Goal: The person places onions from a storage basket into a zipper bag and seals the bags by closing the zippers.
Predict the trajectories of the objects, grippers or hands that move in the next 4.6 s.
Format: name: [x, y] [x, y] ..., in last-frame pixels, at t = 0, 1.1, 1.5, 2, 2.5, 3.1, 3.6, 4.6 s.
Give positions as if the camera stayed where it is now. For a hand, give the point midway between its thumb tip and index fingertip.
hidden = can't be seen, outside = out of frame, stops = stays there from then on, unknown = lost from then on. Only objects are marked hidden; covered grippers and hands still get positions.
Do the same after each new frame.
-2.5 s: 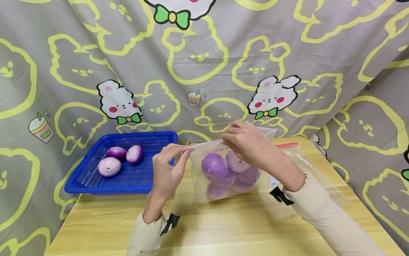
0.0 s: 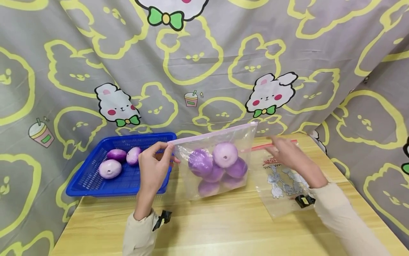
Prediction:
pink-zipper bag of onions: [215, 162] [244, 172] [267, 170] [276, 163] stops
red-zipper printed bag: [286, 178] [327, 154] [285, 160] [259, 180] [249, 188] [217, 154] [217, 160] [221, 168]
left hand: [174, 148] [206, 174] [239, 186] [210, 169] [215, 186] [181, 177] [185, 177] [197, 172]
right hand: [267, 142] [316, 149] [277, 153] [252, 175] [231, 181] [233, 172] [240, 160] [226, 161]

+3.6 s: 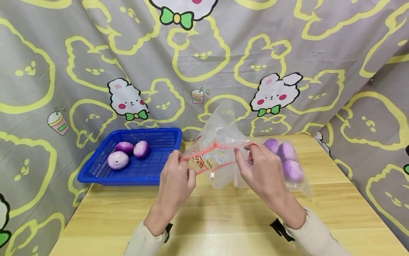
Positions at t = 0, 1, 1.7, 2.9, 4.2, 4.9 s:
red-zipper printed bag: [220, 148] [228, 155] [216, 166] [219, 162] stops
pale purple onion: [118, 160] [118, 160] [118, 160] [121, 157] [127, 159] [140, 144]
left hand: [190, 168] [201, 164] [181, 166] [122, 154] [130, 156] [140, 142]
right hand: [242, 153] [229, 153] [218, 163] [223, 156] [226, 155] [227, 155]

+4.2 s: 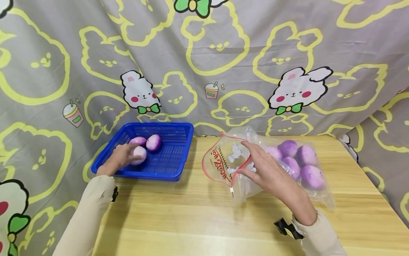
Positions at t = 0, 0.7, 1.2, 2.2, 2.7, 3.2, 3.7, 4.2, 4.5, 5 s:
red-zipper printed bag: [235, 164] [235, 164] [236, 163] [241, 161] [242, 160] [243, 158] [243, 164] [233, 154] [230, 155] [224, 170]
pale purple onion: [137, 154] [150, 142] [171, 142] [223, 158] [232, 159] [228, 183] stops
left hand: [141, 151] [150, 138] [170, 139] [217, 161] [229, 163] [229, 168] [229, 185] [217, 170] [208, 166] [191, 167]
right hand: [240, 157] [240, 157] [241, 156] [242, 156] [242, 156] [246, 153] [265, 145] [253, 140] [240, 147] [232, 157]

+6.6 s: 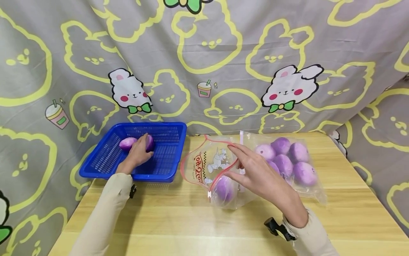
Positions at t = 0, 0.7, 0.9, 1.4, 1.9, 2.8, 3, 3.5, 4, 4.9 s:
purple and white onion: [147, 142] [149, 149] [150, 150] [151, 153] [155, 150] [161, 140] [161, 138] [164, 135] [182, 142] [203, 156]
left hand: [148, 143] [149, 150] [151, 151] [152, 154] [155, 151] [163, 142] [163, 140] [167, 139] [184, 150] [206, 166]

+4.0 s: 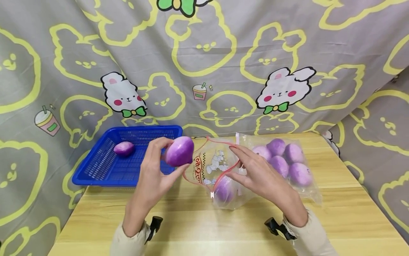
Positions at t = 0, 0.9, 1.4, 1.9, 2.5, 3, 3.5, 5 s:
purple and white onion: [180, 151] [204, 166] [209, 174] [227, 164] stops
left hand: [180, 155] [203, 170] [205, 170] [202, 170] [177, 156] [155, 149] [143, 148] [129, 154]

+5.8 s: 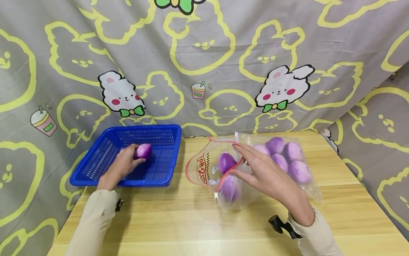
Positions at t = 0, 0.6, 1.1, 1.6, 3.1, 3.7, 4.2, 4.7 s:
red-zipper printed bag: [221, 171] [221, 172] [222, 172] hidden [227, 173] [227, 172] [231, 171] [234, 166]
dark purple onion: [143, 151] [149, 148] [153, 148] [162, 146] [209, 171] [218, 171] stops
left hand: [140, 154] [146, 152] [149, 151] [158, 149] [206, 174] [203, 187] [211, 189] [195, 157]

